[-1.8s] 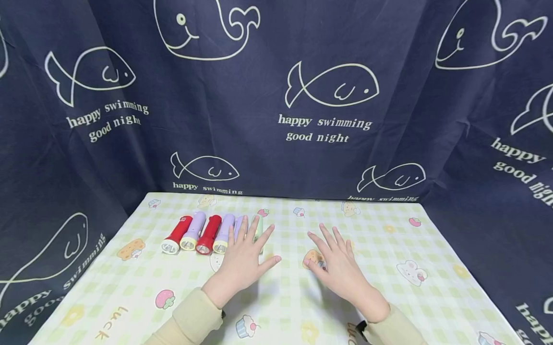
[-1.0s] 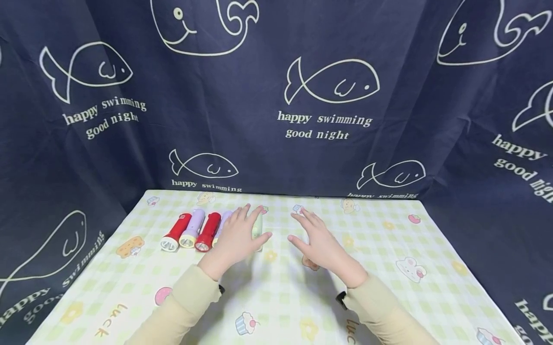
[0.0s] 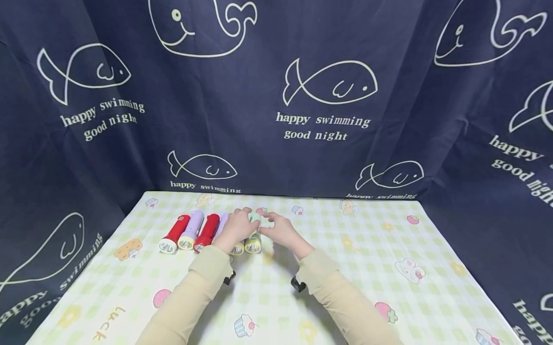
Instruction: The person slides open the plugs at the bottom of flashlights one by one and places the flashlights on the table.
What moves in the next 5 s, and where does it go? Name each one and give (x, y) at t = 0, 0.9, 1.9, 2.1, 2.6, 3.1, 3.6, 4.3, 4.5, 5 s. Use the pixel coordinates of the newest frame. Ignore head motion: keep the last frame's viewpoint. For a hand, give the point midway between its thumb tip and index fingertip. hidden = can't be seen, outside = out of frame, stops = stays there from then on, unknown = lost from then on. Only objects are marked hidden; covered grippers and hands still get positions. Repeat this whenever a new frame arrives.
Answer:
light green flashlight: (254, 235) (254, 235) (261, 229) (263, 227) (270, 218) (273, 212) (273, 215) (277, 222) (278, 223) (280, 225)
left hand: (260, 216) (259, 224) (264, 223) (266, 217) (273, 207) (276, 202) (276, 205) (282, 212) stops
right hand: (266, 222) (264, 224) (272, 223) (273, 220) (279, 212) (283, 207) (284, 209) (289, 218) (289, 219) (294, 217)

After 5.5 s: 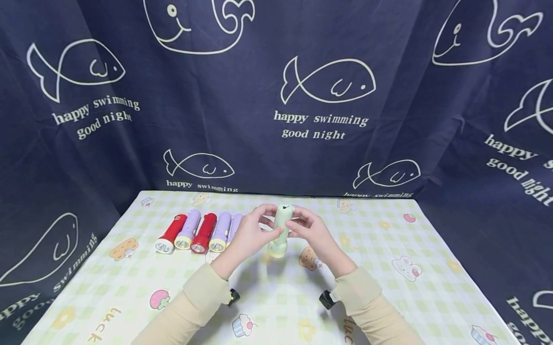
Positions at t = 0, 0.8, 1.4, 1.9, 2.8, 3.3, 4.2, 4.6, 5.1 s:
left hand: (286, 221) (287, 222) (289, 222) (290, 222) (287, 233) (287, 233) (284, 223) (288, 220) (288, 219)

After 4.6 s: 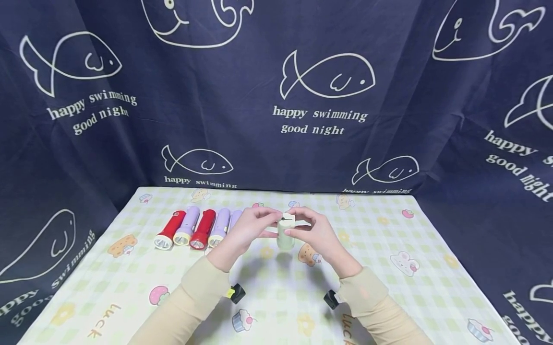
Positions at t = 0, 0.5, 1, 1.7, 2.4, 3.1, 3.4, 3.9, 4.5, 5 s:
right hand: (291, 223) (292, 222) (292, 222) (293, 220) (291, 221) (289, 224) (289, 225) (292, 221) (300, 215) (302, 213)

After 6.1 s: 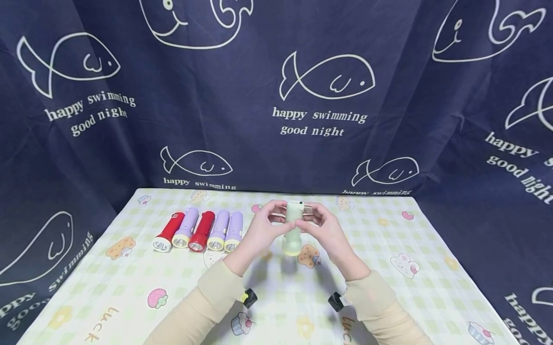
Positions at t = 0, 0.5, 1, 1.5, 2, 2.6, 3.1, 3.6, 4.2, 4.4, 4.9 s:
light green flashlight: (293, 228) (291, 215) (295, 211) (309, 205) (325, 203) (331, 210) (336, 216) (340, 224) (343, 233) (345, 236) (345, 238)
left hand: (297, 215) (296, 201) (298, 196) (311, 199) (325, 210) (332, 216) (341, 222) (346, 229) (349, 237) stops
right hand: (303, 215) (302, 219) (304, 217) (317, 212) (333, 208) (339, 214) (347, 219) (352, 225) (354, 233) stops

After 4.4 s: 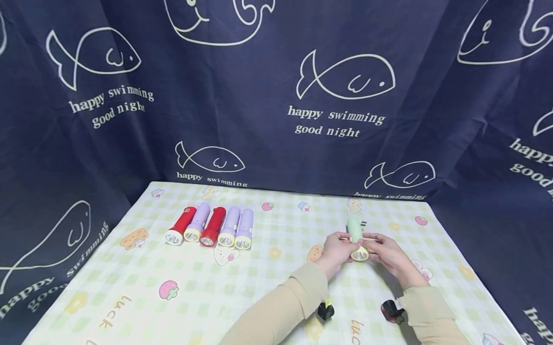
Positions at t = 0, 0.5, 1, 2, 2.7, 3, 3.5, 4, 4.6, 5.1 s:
left hand: (363, 241) (363, 244) (362, 243) (359, 242) (352, 228) (343, 221) (319, 214) (302, 217) (272, 217) (259, 219)
right hand: (367, 238) (368, 240) (368, 241) (369, 237) (354, 226) (344, 222) (326, 220) (311, 223) (293, 228) (283, 232)

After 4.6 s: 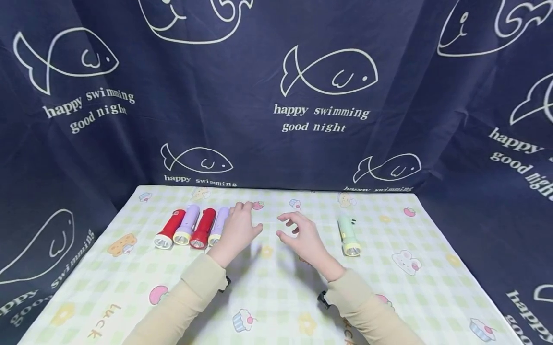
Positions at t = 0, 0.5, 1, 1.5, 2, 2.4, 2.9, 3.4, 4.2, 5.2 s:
lavender flashlight: (232, 217) (234, 222) (236, 227) (237, 231) (237, 231) (239, 229) (243, 228) (252, 223) (261, 217) (265, 215)
left hand: (262, 216) (249, 219) (248, 219) (244, 217) (244, 216) (245, 215) (252, 214) (258, 209) (266, 202) (270, 196)
right hand: (283, 226) (273, 230) (265, 234) (261, 237) (260, 239) (262, 238) (263, 237) (266, 230) (268, 224) (273, 223)

